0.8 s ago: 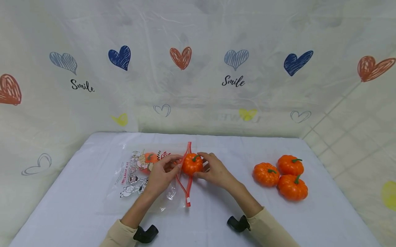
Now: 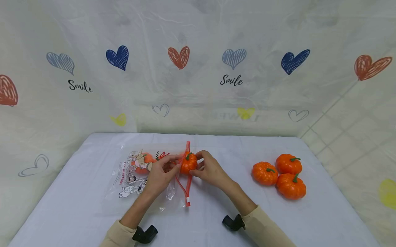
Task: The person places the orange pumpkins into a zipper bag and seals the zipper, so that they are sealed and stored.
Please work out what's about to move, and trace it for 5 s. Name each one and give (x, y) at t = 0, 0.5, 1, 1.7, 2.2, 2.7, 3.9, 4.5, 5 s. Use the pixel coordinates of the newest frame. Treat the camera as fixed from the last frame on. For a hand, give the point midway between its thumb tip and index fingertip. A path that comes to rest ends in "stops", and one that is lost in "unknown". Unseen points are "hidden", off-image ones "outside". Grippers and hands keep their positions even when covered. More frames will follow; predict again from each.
right hand: (197, 165) (195, 163) (196, 164) (212, 158) (228, 157) (246, 155) (268, 163) (268, 169) (263, 171)

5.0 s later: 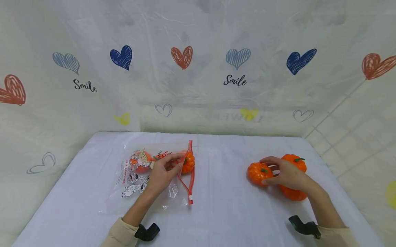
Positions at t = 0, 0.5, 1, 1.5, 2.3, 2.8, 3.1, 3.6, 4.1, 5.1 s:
small orange pumpkin: (186, 162) (186, 162) (186, 162) (186, 162) (186, 162) (186, 162) (186, 162) (186, 162) (186, 162) (178, 158)
small orange pumpkin: (260, 174) (253, 172) (246, 171) (239, 171) (220, 167) (211, 167) (204, 168) (200, 173) (196, 177) (190, 174)
right hand: (266, 173) (259, 173) (252, 172) (246, 172) (231, 170) (223, 172) (216, 173) (211, 177) (206, 180) (200, 177)

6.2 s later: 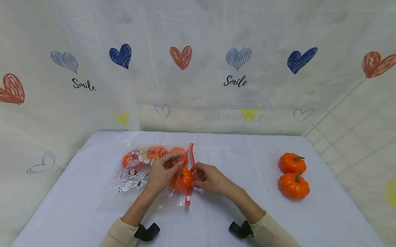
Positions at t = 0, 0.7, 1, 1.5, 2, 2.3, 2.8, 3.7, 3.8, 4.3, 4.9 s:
right hand: (195, 181) (202, 174) (214, 168) (235, 161) (256, 157) (265, 158) (280, 161) (299, 171) (301, 172) (301, 179) (301, 187)

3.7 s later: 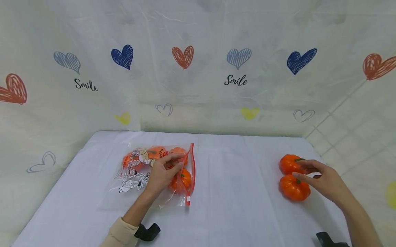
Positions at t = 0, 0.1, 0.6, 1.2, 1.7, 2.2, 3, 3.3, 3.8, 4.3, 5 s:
small orange pumpkin: (295, 188) (295, 188) (295, 188) (294, 189) (284, 185) (273, 179) (256, 171) (250, 170) (240, 170) (232, 172) (218, 174)
right hand: (302, 170) (303, 172) (304, 179) (304, 187) (295, 186) (284, 181) (266, 175) (259, 173) (250, 172) (242, 174) (228, 177)

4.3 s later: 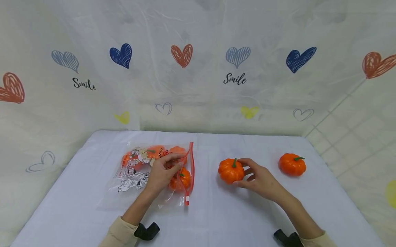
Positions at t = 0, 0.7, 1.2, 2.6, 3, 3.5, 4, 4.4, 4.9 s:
small orange pumpkin: (180, 179) (180, 179) (180, 179) (175, 181) (170, 184) (165, 187) (162, 187) (158, 187) (151, 185)
small orange pumpkin: (231, 171) (217, 173) (208, 174) (196, 177) (192, 177) (188, 180) (186, 181) (184, 182) (181, 184)
right hand: (241, 173) (227, 176) (217, 177) (206, 176) (201, 178) (197, 181) (196, 181) (197, 183) (195, 185)

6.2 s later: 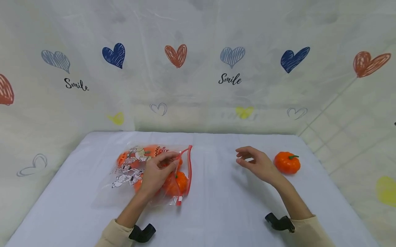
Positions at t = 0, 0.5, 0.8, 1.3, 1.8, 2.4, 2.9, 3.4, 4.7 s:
small orange pumpkin: (287, 163) (287, 163) (287, 163) (287, 163) (287, 163) (281, 162) (270, 165) (261, 166) (231, 166)
right hand: (242, 157) (260, 151) (271, 149) (291, 149) (300, 156) (291, 161) (279, 166) (270, 166) (240, 167)

